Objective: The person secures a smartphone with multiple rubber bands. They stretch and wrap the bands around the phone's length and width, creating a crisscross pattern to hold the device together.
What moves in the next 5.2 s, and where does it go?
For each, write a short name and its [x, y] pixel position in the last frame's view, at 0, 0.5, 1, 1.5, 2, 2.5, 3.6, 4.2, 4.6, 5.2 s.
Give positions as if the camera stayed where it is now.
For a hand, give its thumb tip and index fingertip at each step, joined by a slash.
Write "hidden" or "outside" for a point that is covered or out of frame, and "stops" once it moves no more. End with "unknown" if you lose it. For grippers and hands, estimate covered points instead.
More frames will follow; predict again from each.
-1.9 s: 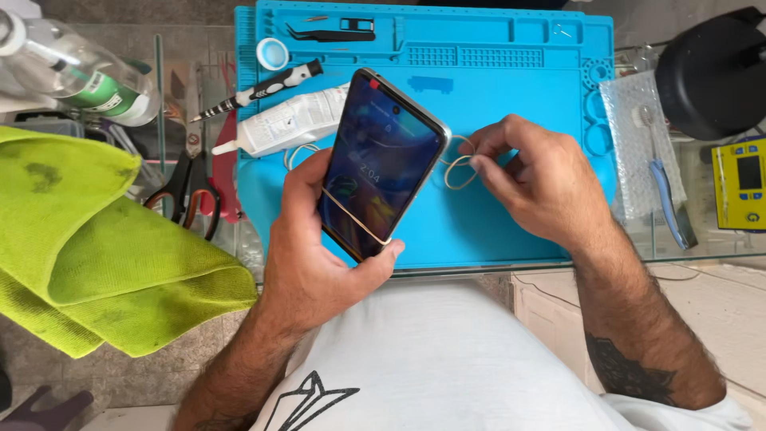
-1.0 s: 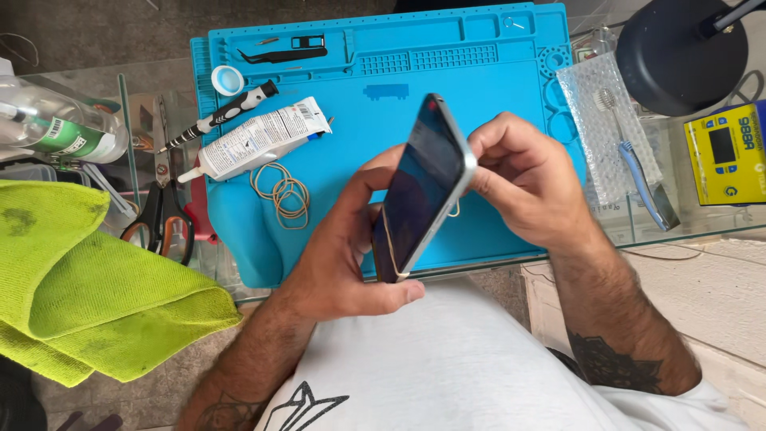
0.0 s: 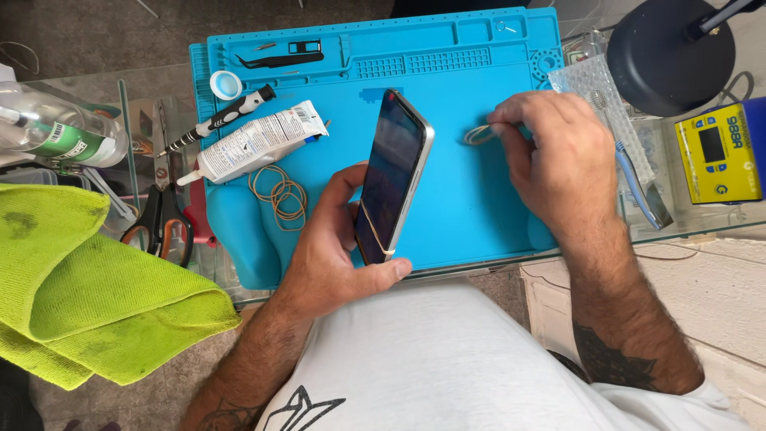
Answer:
smartphone: [393, 177] [400, 190] [353, 199] [423, 267] [385, 238] [363, 223] [280, 146] [324, 94] [407, 187] [365, 154]
tan rubber band: [481, 135] [447, 157] [421, 228] [485, 207] [437, 212] [403, 223] [339, 191] [395, 122] [446, 177] [367, 152]
tan rubber band: [479, 133] [361, 51] stops
left hand: [410, 266]/[384, 176] [405, 292]/[400, 178] [371, 311]/[390, 210] [411, 359]/[410, 244] [356, 253]/[353, 202] [376, 206]/[394, 202] [328, 184]/[212, 123] [369, 131]/[213, 78] [385, 180]/[402, 162] [397, 204]/[303, 117]
right hand: [501, 118]/[500, 122] [463, 143]/[465, 146] [461, 216]/[461, 234] [479, 220]/[478, 217] [418, 246]/[415, 193] [391, 215]/[399, 200] [452, 235]/[425, 263] [554, 187]/[450, 101] [432, 177]/[419, 141] [479, 74]/[458, 77]

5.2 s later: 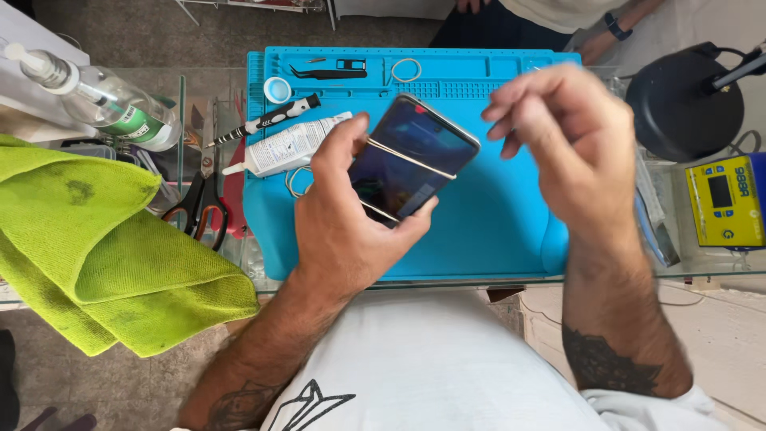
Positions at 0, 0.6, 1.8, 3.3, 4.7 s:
smartphone: [407, 159] [395, 180] [402, 174] [409, 179] [324, 194]
tan rubber band: [409, 158] [398, 180] [408, 177] [405, 190] [331, 208]
left hand: [428, 209]/[359, 120] [366, 189]/[359, 177] [373, 179]/[364, 175] [380, 205]/[369, 171] [394, 243]/[308, 166]
right hand: [522, 99]/[502, 100] [431, 166]/[440, 162] [439, 186]/[450, 174] [443, 188]/[445, 171] [451, 126]/[447, 112]

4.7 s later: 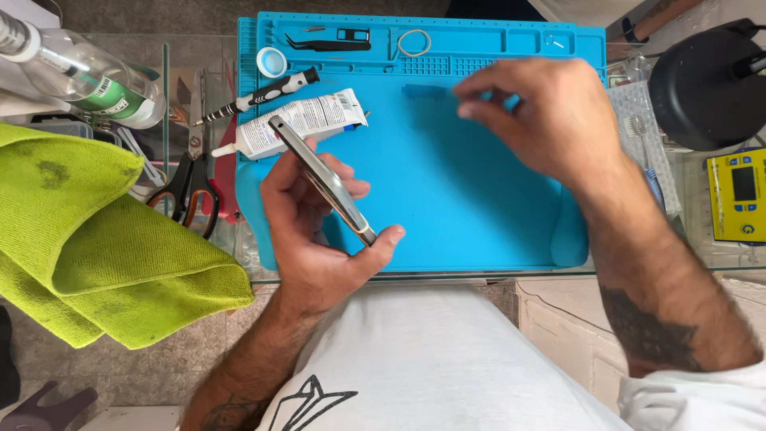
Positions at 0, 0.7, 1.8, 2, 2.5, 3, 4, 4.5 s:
smartphone: [323, 182] [390, 226] [388, 210] [411, 214] [398, 252] [402, 266] [421, 278] [420, 284]
tan rubber band: [332, 198] [388, 246] [376, 227] [396, 227] [398, 252] [405, 268] [405, 304] [423, 288]
tan rubber band: [414, 43] [443, 175] [550, 189] [521, 200] [479, 182] [484, 200] [476, 222] [459, 214]
left hand: [399, 236]/[306, 151] [384, 325]/[422, 193] [411, 275]/[364, 166] [426, 277]/[393, 167] [351, 270]/[462, 233] [363, 272]/[464, 256] [420, 327]/[460, 258] [423, 310]/[464, 251]
right hand: [461, 107]/[458, 92] [444, 178]/[438, 176] [542, 222]/[496, 165] [492, 238]/[481, 161] [451, 195]/[453, 166] [457, 216]/[455, 180] [459, 236]/[454, 227] [463, 225]/[451, 223]

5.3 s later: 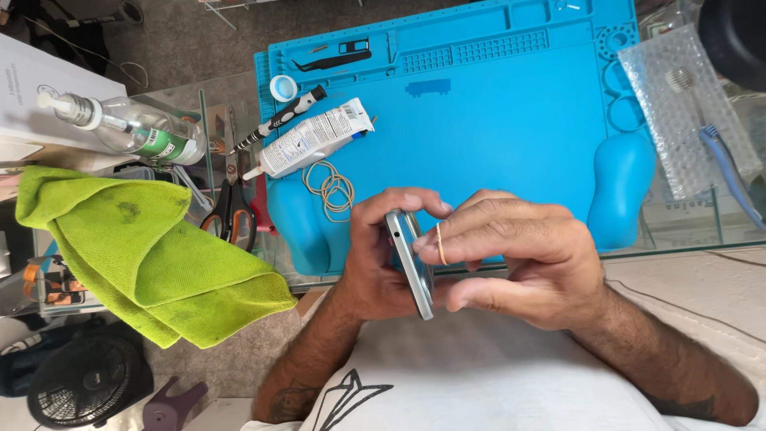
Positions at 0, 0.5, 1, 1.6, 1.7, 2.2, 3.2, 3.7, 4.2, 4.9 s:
smartphone: [410, 263] [422, 277] [404, 264] [373, 279] [367, 256] [409, 229] [365, 226] [384, 221] [346, 156] [399, 165]
tan rubber band: hidden hidden hidden [375, 299] [367, 263] [396, 249] hidden hidden [333, 187] hidden
tan rubber band: [440, 244] [443, 255] [444, 240] [472, 224] [490, 222] [476, 188] [434, 218] [432, 227] [396, 188] [481, 167]
left hand: [462, 301]/[412, 206] [465, 302]/[421, 217] [455, 287]/[402, 210] [344, 344]/[423, 254] [349, 300]/[414, 225] [363, 223]/[399, 183] [424, 223]/[410, 223] [392, 205]/[413, 191] [363, 177]/[289, 113] [372, 136]/[431, 108]
right hand: [445, 309]/[432, 255] [448, 312]/[439, 268] [453, 263]/[439, 251] [488, 235]/[449, 254] [502, 234]/[467, 255] [476, 259]/[443, 172] [421, 269]/[423, 202] [416, 261]/[426, 193] [491, 305]/[458, 310] [538, 111]/[482, 136]

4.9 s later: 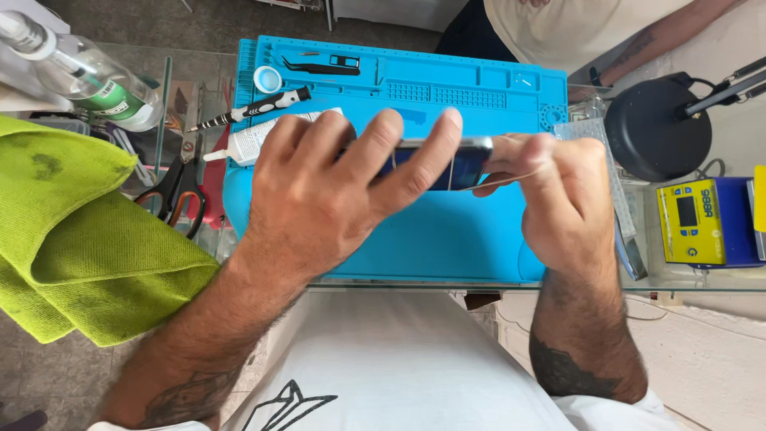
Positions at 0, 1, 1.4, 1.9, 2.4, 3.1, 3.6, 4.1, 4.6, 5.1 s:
smartphone: [413, 164] [431, 195] [425, 234] [411, 304] [415, 290] [381, 148] [372, 173] [369, 178] [356, 207] [356, 190]
tan rubber band: hidden hidden [396, 249] [386, 304] [385, 299] [372, 169] [370, 185] [366, 189] [356, 208] [366, 200]
tan rubber band: [473, 183] [459, 182] [459, 212] [446, 304] [444, 286] [387, 133] [372, 160] [379, 169] [344, 163] [332, 174]
left hand: [393, 134]/[453, 121] [409, 168]/[429, 149] [404, 198]/[429, 190] [391, 292]/[435, 262] [382, 294]/[427, 243] [433, 189]/[343, 106] [333, 160]/[336, 126] [339, 154]/[331, 147] [310, 151]/[325, 157] [309, 165]/[323, 168]
right hand: [536, 143]/[470, 160] [456, 146]/[475, 157] [451, 143]/[453, 153] [466, 276]/[473, 262] [461, 244]/[460, 238] [427, 182]/[429, 154] [423, 165]/[425, 151] [428, 165]/[419, 165] [382, 227]/[380, 183] [391, 218]/[389, 192]

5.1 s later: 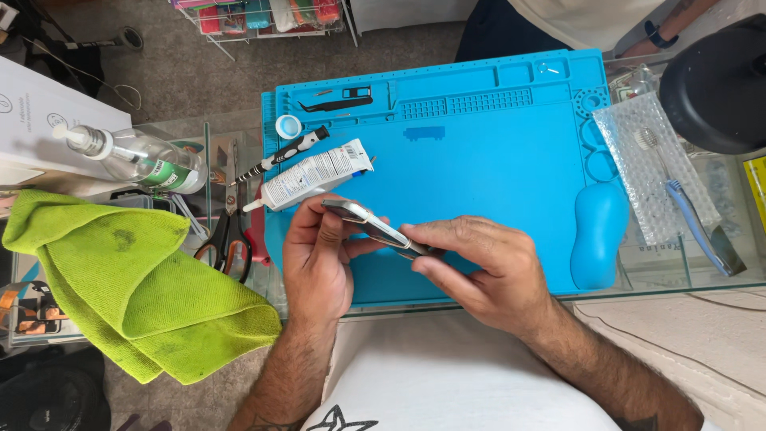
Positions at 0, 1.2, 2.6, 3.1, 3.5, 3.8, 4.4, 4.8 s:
smartphone: [378, 231] [410, 224] [467, 230] stops
tan rubber band: [389, 239] [424, 233] [466, 242] stops
tan rubber band: [352, 219] [398, 211] [476, 218] [474, 221] [473, 216] stops
left hand: [331, 211]/[347, 210] [376, 235]/[367, 199] [427, 212]/[440, 197] [432, 210]/[436, 202] [428, 209]/[435, 201] [427, 212]/[436, 201] [421, 209]/[434, 200] [420, 213]/[442, 200]
right hand: [414, 258]/[407, 233] [460, 239]/[458, 207] [526, 196]/[516, 180] [548, 185]/[519, 178] [543, 185]/[514, 178] [536, 188]/[514, 180] [537, 183]/[515, 178] [539, 180]/[517, 182]

